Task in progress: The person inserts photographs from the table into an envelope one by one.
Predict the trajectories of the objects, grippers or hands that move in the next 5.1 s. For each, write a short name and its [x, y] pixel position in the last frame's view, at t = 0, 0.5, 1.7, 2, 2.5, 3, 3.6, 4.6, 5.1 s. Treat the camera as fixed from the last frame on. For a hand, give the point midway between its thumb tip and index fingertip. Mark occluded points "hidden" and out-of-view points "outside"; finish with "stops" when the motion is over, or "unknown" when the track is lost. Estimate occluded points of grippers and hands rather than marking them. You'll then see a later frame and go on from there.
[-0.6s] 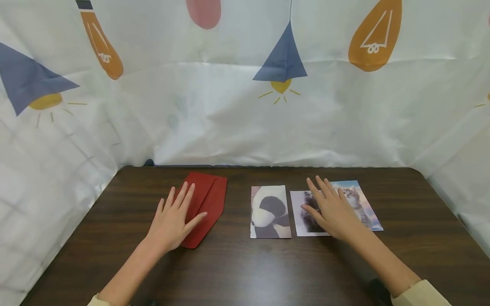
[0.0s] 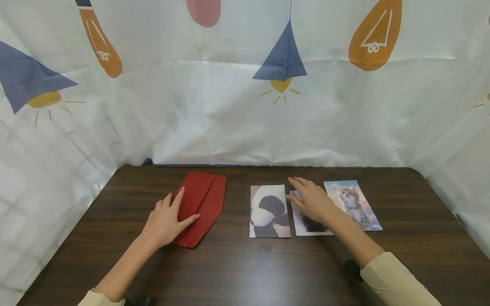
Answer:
red envelope: [196, 207] [196, 207] [194, 207] [194, 207] [196, 206] [198, 205] [204, 200] [219, 197] [227, 194]
left hand: [181, 203] [180, 204] [181, 204] [182, 205] [184, 206] [186, 204] [191, 202] [207, 198] [217, 196]

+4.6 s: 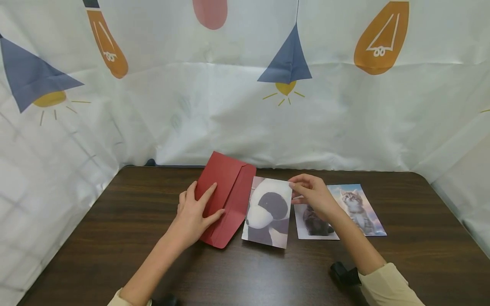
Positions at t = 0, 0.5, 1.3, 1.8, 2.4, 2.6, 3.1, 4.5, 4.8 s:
red envelope: [223, 199] [231, 196] [240, 194] [249, 191] [255, 189] [256, 189] [257, 189] [263, 195] [264, 195]
left hand: [210, 200] [220, 198] [230, 199] [239, 197] [244, 196] [245, 196] [247, 196] [252, 200] [253, 200]

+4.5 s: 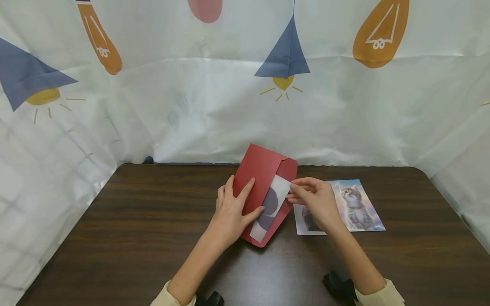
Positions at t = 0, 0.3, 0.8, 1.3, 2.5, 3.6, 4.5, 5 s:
red envelope: [261, 191] [262, 192] [264, 193] [269, 196] [272, 200] [261, 194] stops
left hand: [250, 197] [251, 197] [253, 198] [256, 201] [260, 203] [249, 197] stops
right hand: [284, 186] [283, 186] [282, 188] [282, 187] [283, 186] [304, 177] [315, 183] [318, 190]

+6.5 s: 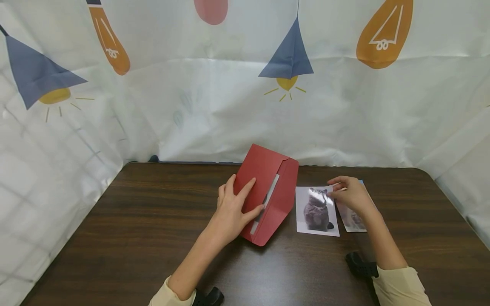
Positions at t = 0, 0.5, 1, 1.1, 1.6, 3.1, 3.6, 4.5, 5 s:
panda photo: [266, 201] [266, 201] [265, 200] [264, 200] [262, 198] [265, 201] [267, 201] [258, 229] [258, 229]
gray cat photo: [317, 210] [315, 208] [317, 208] [317, 208] [315, 206] [301, 204] [295, 206] [290, 210] [288, 209]
right hand: [323, 191] [325, 187] [329, 186] [330, 186] [329, 183] [324, 181] [316, 184] [308, 186] [305, 184]

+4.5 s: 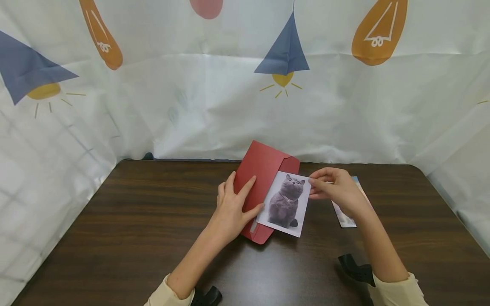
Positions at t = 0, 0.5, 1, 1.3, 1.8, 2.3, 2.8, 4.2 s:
red envelope: [262, 188] [262, 188] [261, 187] [261, 187] [263, 188] [264, 189] [266, 191] [272, 195]
gray cat photo: [286, 203] [284, 202] [279, 203] [277, 204] [275, 206] [274, 207] [273, 208] [271, 214]
right hand: [303, 182] [300, 181] [296, 183] [293, 184] [290, 185] [288, 186] [285, 187] [278, 190]

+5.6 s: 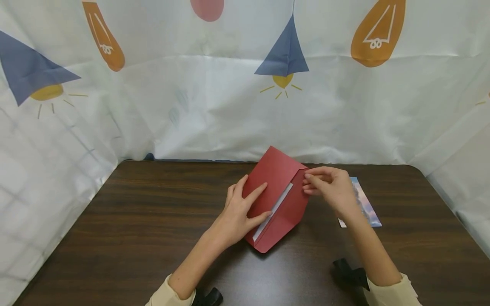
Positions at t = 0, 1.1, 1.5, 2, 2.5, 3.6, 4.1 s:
right hand: [299, 176] [320, 169] [325, 173] [333, 174] [341, 175] [349, 178] [352, 180]

